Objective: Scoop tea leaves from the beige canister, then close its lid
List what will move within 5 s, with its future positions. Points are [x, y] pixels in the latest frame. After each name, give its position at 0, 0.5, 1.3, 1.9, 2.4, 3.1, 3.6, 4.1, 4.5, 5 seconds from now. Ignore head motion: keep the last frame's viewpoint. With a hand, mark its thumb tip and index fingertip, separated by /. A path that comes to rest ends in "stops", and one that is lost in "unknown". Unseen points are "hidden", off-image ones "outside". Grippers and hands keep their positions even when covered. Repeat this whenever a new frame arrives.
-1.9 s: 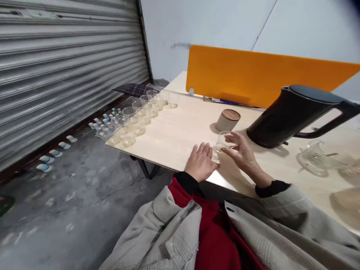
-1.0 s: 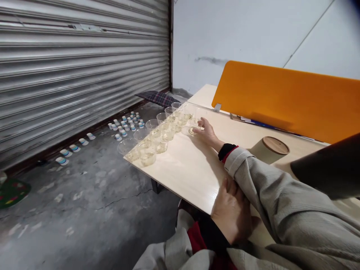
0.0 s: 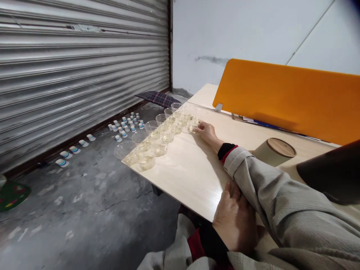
clear plastic cup: hidden hidden hidden outside outside outside [275, 182] stops
beige canister: [273, 154] [273, 154] [273, 154] [273, 154] [273, 154] [273, 154] [273, 154] [273, 154] [270, 152] [301, 148]
round wooden lid: [281, 147] [281, 147] [281, 147] [281, 147] [281, 147] [281, 147] [281, 147] [281, 147] [275, 143] [313, 140]
left hand: [251, 221]/[257, 201] [258, 222]/[257, 199] [253, 215]/[247, 189] [255, 217]/[243, 188] [254, 216]/[243, 188] [256, 217]/[247, 190] [258, 220]/[249, 191] stops
right hand: [192, 129]/[200, 130] [193, 131]/[200, 129] outside outside unknown

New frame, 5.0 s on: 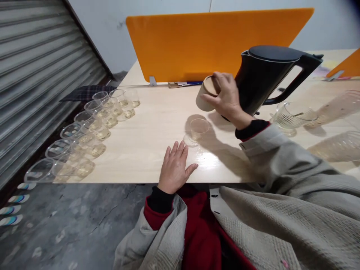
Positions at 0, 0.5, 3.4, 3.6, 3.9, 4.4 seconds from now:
beige canister: [207, 96] [204, 156] [204, 160] [203, 160] stops
round wooden lid: [212, 86] [209, 152] [238, 144] stops
long golden spoon: [296, 115] [296, 115] hidden hidden [218, 158] [213, 156]
left hand: [197, 164]/[188, 147] [200, 173]/[189, 145] [213, 177]/[194, 145] [212, 177]/[195, 145] [214, 178]/[196, 145] [216, 179]/[196, 145]
right hand: [202, 94]/[211, 74] [199, 168]/[200, 138] unknown

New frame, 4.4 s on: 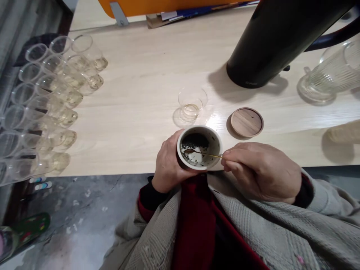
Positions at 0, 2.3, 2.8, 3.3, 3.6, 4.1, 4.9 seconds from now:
beige canister: [199, 149] [199, 148] [199, 148] [194, 145] [192, 144] [194, 144] [198, 145]
long golden spoon: [207, 154] hidden [225, 94] outside outside outside outside
left hand: [210, 172]/[186, 131] [208, 172]/[185, 131] [208, 170]/[185, 131] [202, 163]/[182, 130] [200, 161]/[180, 129] [200, 159]/[182, 129] [205, 164]/[186, 132]

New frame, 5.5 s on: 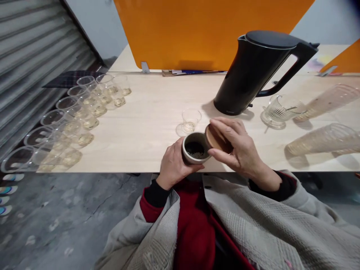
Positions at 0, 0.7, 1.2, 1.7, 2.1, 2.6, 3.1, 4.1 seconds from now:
clear plastic cup: [191, 120] [191, 120] [191, 120] [191, 120] [191, 120] [191, 120] [191, 132] [192, 134]
beige canister: [196, 149] [190, 151] [222, 120] [194, 93] [189, 99] stops
round wooden lid: [218, 139] [193, 147] [234, 110] [197, 81] [189, 90] [192, 88] stops
left hand: [203, 166]/[188, 138] [202, 164]/[187, 138] [204, 169]/[194, 141] [202, 164]/[193, 144] [201, 163]/[194, 145] [189, 141]/[178, 123] [192, 144]/[185, 124] [193, 148]/[185, 128]
right hand: [208, 150]/[207, 120] [183, 167]/[179, 139] [217, 121]/[221, 93] [188, 91]/[189, 74] [182, 101]/[180, 85] [209, 93]/[200, 95] [198, 121]/[191, 125] [201, 123]/[193, 130]

